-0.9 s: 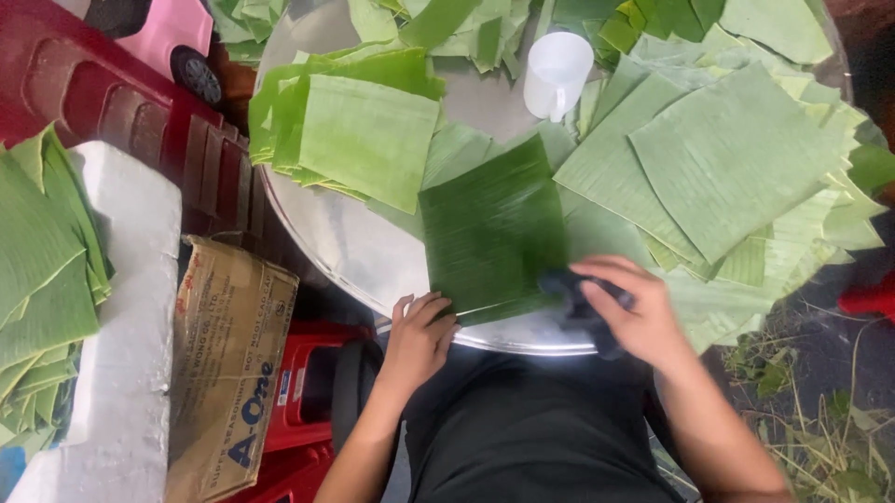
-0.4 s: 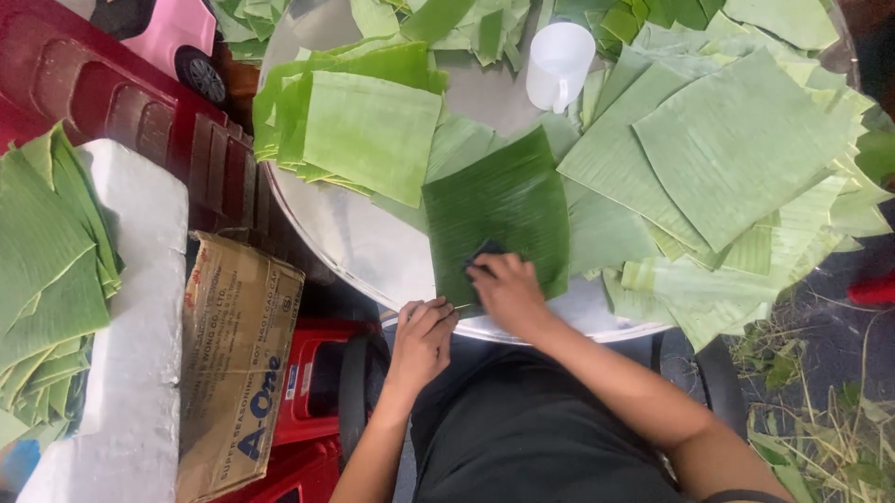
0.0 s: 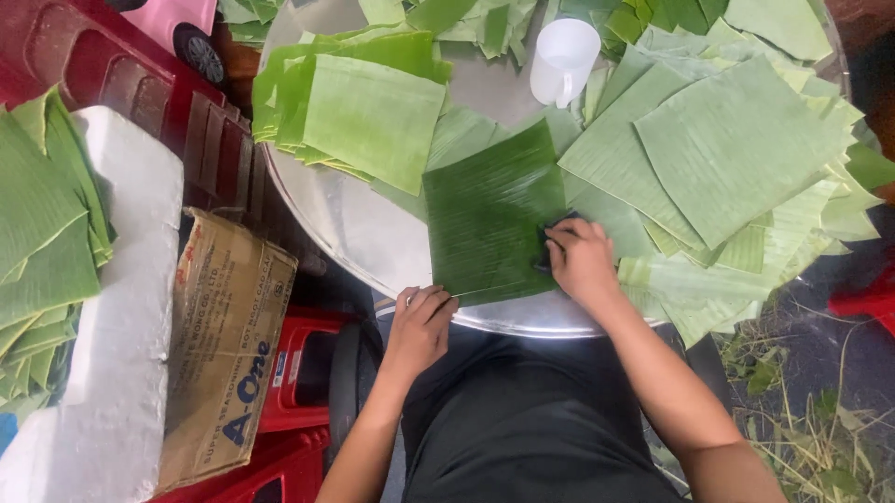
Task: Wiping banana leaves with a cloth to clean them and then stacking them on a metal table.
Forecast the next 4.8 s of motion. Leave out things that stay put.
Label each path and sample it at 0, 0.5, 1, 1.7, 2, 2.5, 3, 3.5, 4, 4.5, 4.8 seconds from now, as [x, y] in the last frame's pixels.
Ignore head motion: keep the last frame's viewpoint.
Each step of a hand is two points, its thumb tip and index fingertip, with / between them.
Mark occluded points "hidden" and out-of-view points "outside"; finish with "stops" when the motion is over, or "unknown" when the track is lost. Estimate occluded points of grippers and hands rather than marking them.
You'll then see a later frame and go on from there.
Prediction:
square green banana leaf: [496, 217] [496, 217] [496, 217] [498, 219] [498, 218] [490, 219] [443, 107] [275, 116] [488, 281] [500, 273] [494, 269]
dark blue wiping cloth: [558, 240] [490, 320] [476, 250] [600, 283] [580, 277] [570, 263] [574, 231] [452, 160] [575, 222] [458, 264] [441, 268]
left hand: [447, 310]/[458, 303] [450, 310]/[453, 307] [459, 310]/[458, 304] [440, 250]/[433, 247] [439, 225]/[412, 203] [424, 200]/[427, 199] [376, 188]/[371, 188] [311, 211]/[299, 199] [419, 334]/[434, 327] [430, 328]/[446, 311] [403, 258]/[411, 240]
right hand: [551, 242]/[546, 237] [483, 306]/[470, 300] [466, 271]/[462, 259] [584, 246]/[581, 228] [568, 246]/[568, 223] [557, 230]/[545, 212] [549, 195]/[531, 148] [448, 129]/[407, 121] [572, 222]/[554, 216] [447, 259]/[441, 246] [435, 270]/[430, 265]

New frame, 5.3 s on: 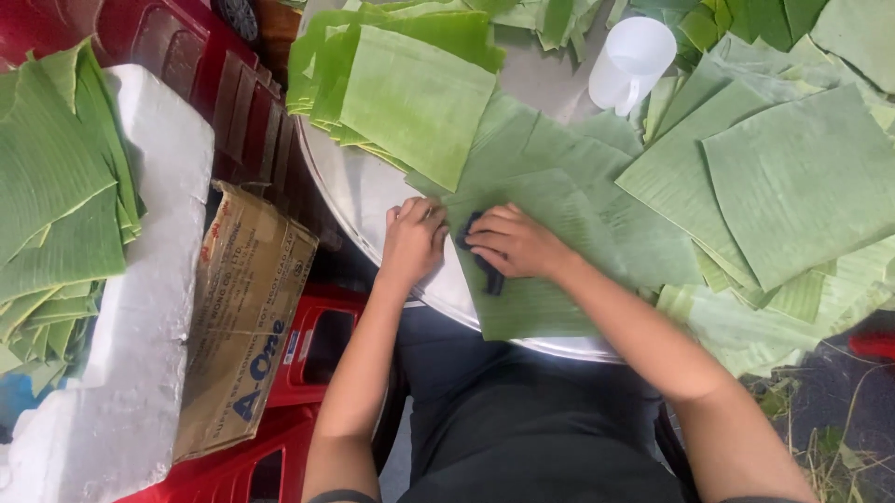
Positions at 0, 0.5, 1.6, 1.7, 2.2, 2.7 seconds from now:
dark blue wiping cloth: [482, 251] [479, 212] [463, 204] [475, 222] [490, 244] [575, 210]
left hand: [445, 229]/[447, 217] [449, 222]/[450, 210] [443, 226]/[445, 216] [443, 226]/[449, 212] [462, 245]/[449, 209] [464, 243]/[450, 209]
right hand: [471, 251]/[469, 244] [479, 196]/[478, 187] [453, 233]/[448, 212] [466, 253]/[461, 238] [487, 245]/[482, 230] [576, 220]/[571, 207]

